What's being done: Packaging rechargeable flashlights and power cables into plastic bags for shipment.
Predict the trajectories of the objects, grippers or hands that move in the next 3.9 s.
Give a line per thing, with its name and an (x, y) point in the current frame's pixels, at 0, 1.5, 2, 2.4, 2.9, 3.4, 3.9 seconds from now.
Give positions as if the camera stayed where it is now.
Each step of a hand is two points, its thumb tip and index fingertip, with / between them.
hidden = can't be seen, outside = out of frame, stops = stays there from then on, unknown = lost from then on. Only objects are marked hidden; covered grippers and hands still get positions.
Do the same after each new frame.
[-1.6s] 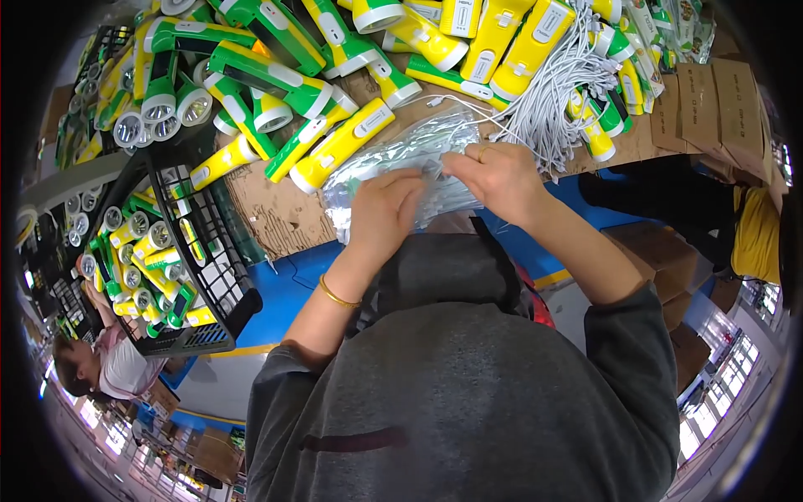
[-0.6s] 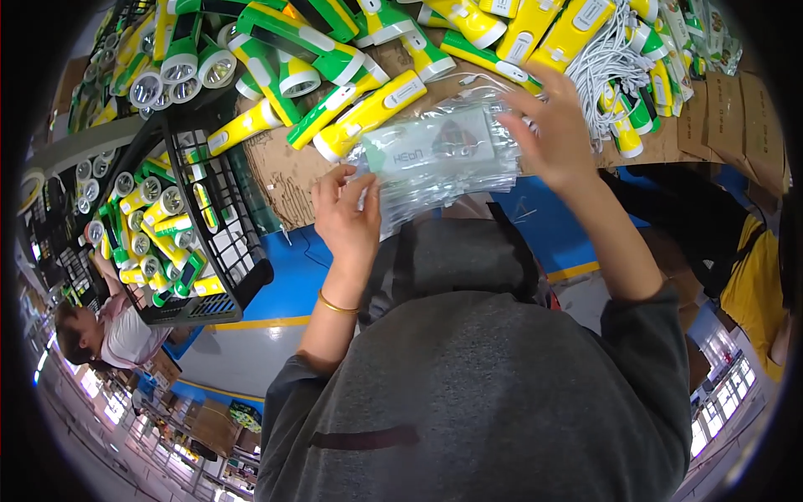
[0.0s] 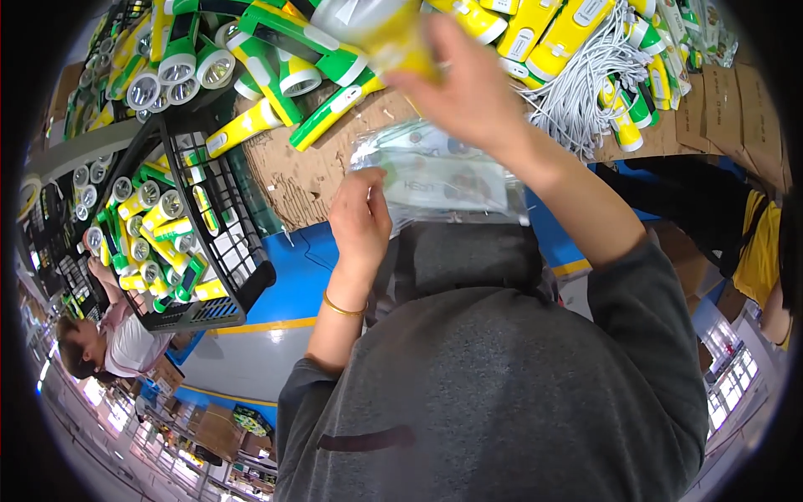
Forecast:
yellow and green flashlight: (389, 35) (454, 163) (454, 162) (447, 160) (454, 150) (445, 151) (491, 122)
clear printed plastic bag: (445, 188) (455, 172) (453, 173) (447, 173) (446, 164) (449, 151) (494, 125)
white power cable: hidden (456, 143) (456, 134) (438, 129) hidden hidden hidden
left hand: (383, 193)/(382, 187) (428, 186)/(417, 139) (430, 185)/(424, 134) (419, 183)/(412, 134) (407, 182)/(411, 138) (368, 159)/(380, 129) (443, 133)/(442, 128)
right hand: (390, 95)/(399, 55) (498, 170)/(498, 168) (471, 170)/(478, 161) (457, 149)/(452, 139) (477, 186)/(472, 179) (518, 140)/(513, 131) (558, 109)/(550, 106)

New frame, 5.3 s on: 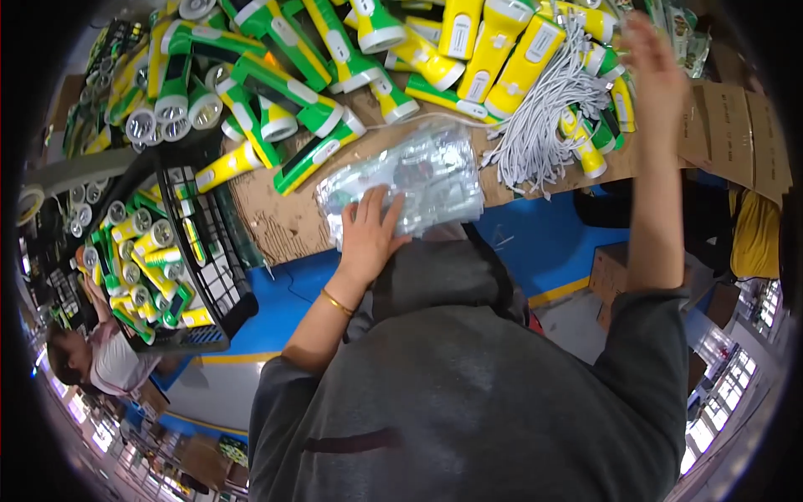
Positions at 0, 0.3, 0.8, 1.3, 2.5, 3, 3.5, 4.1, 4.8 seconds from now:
yellow and green flashlight: (524, 65) (524, 65) (524, 65) (524, 65) (539, 78) (371, 219) (419, 186) (402, 188) (397, 182)
clear printed plastic bag: (408, 179) (404, 160) (410, 165) (419, 184) (418, 165) (422, 153) (417, 191) (403, 205) (402, 188)
white power cable: hidden hidden hidden hidden hidden hidden (516, 145) (429, 97) (400, 208)
left hand: (408, 232)/(404, 192) (397, 203)/(393, 180) (381, 187)/(386, 179) (405, 200)/(403, 191) (356, 188)/(352, 176) (376, 208)/(370, 167) (361, 213)/(371, 175) (379, 205)/(376, 163) (332, 194)/(341, 158)
right hand: (642, 54)/(640, 38) (426, 188)/(420, 178) (442, 172)/(442, 164) (435, 182)/(430, 166) (541, 74)/(570, 62) (405, 217)/(383, 172) (501, 128)/(508, 127) (455, 118)/(450, 98) (467, 175)/(458, 151)

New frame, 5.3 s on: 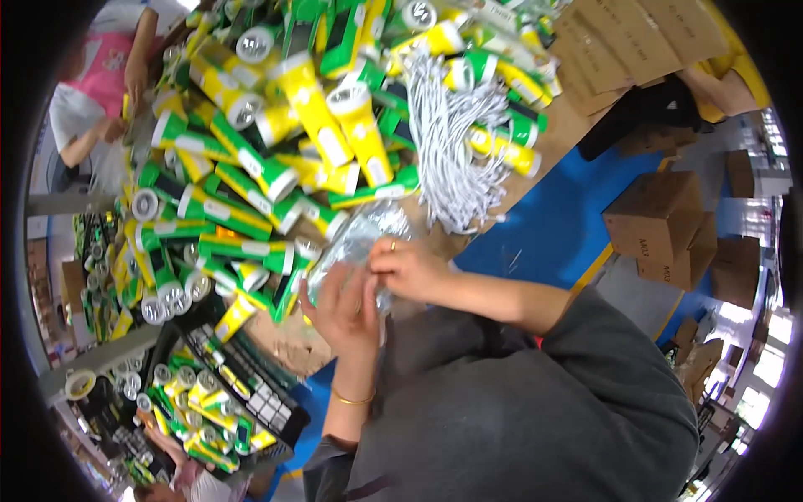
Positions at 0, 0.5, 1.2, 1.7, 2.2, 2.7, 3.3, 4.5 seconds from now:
yellow and green flashlight: (360, 132) (360, 132) (360, 132) (360, 132) (360, 132) (367, 155) (382, 283) (368, 276)
clear printed plastic bag: (364, 270) outside hidden hidden hidden hidden hidden hidden
clear printed plastic bag: hidden hidden (363, 267) (385, 271) (359, 247) (375, 271) (390, 282) (377, 278)
left hand: (358, 284)/(348, 272) (339, 297)/(326, 287) (364, 285)/(360, 281) (377, 284)/(376, 276) (330, 290)/(326, 289) (340, 314)/(348, 296) (343, 304)/(342, 263) (356, 299)/(338, 272)
right hand: (375, 274)/(375, 268) outside (384, 265)/(375, 262) (404, 252)/(397, 247) (409, 238)/(404, 228) (357, 186)/(369, 149) (404, 250)/(384, 240) (433, 260)/(428, 253)

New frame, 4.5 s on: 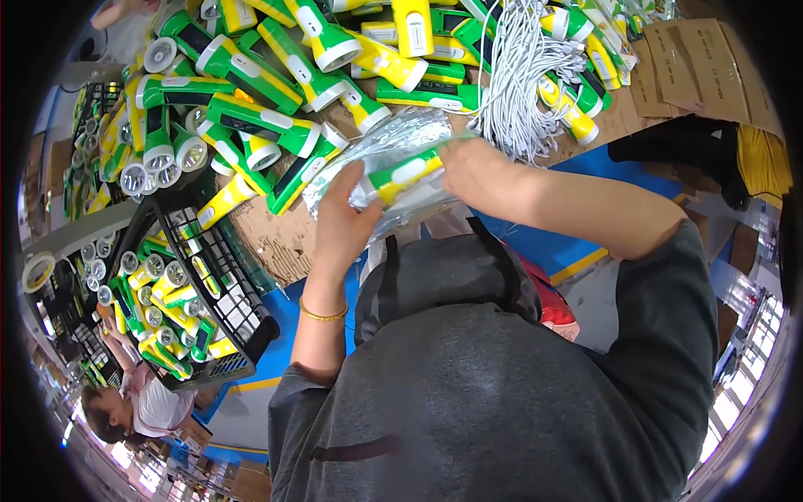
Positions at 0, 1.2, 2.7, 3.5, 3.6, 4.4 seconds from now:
yellow and green flashlight: (404, 176) (476, 42) hidden hidden hidden hidden
clear printed plastic bag: (404, 186) (481, 43) hidden hidden hidden hidden
clear printed plastic bag: hidden hidden (397, 177) (399, 176) (399, 178) (397, 200)
left hand: (374, 203)/(361, 168) (328, 141)/(322, 140) (396, 195)/(391, 187) (387, 177)/(382, 175) (387, 180)/(382, 177) (396, 164)/(384, 166)
right hand: (470, 184)/(466, 176) (588, 4)/(578, 2) (422, 181)/(412, 163) (402, 167)/(392, 158) (402, 167)/(391, 158) (415, 158)/(406, 150)

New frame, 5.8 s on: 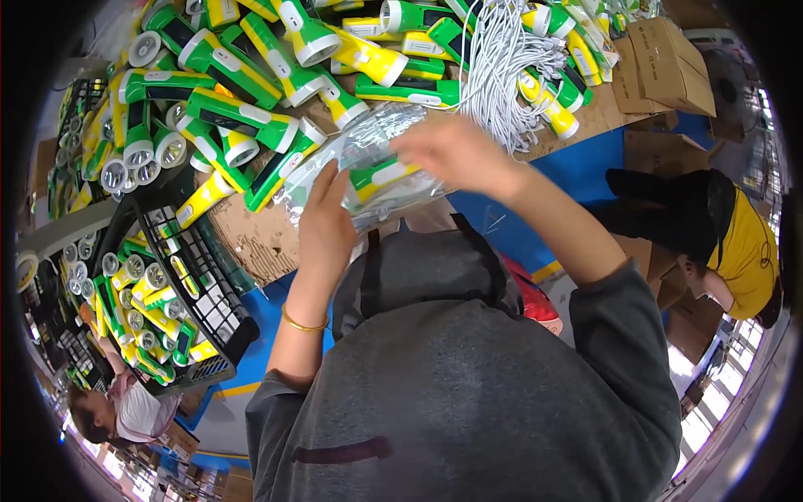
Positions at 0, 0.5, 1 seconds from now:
yellow and green flashlight: (383, 176) (400, 165) (376, 181)
clear printed plastic bag: (389, 188) (399, 176) (374, 196)
white power cable: (465, 44) (439, 71) (415, 103)
left hand: (340, 207)/(350, 169) (354, 192)/(345, 162) (350, 203)/(338, 164)
right hand: (420, 154)/(402, 138) outside (401, 179)/(402, 181)

